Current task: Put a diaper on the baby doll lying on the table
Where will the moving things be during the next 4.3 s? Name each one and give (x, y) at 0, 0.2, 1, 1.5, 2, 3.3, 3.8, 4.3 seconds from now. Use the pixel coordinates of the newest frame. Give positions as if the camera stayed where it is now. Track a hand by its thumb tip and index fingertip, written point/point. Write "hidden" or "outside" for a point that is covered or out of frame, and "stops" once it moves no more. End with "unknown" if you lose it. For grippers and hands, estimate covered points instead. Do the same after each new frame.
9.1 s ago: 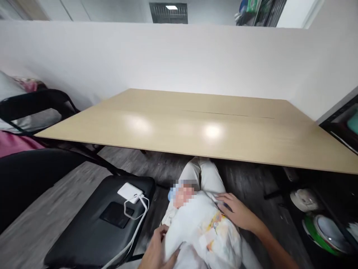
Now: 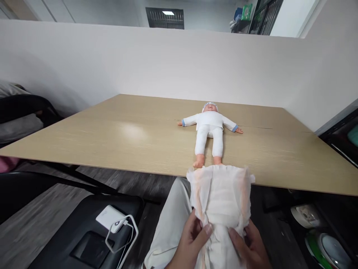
baby doll in white outfit: (210, 125) (210, 125) (210, 125) (210, 125) (210, 124) (202, 112) (205, 115) (208, 120)
white diaper with orange print: (220, 220) (214, 212) (209, 203) (207, 178) (202, 185) hidden hidden (208, 143)
left hand: (207, 225)/(208, 208) (204, 205)/(206, 194) (202, 205)/(203, 205) (192, 157)/(200, 151) (204, 159)/(221, 160) (222, 120)/(229, 110) (223, 126)/(229, 117) (203, 140)/(208, 132)

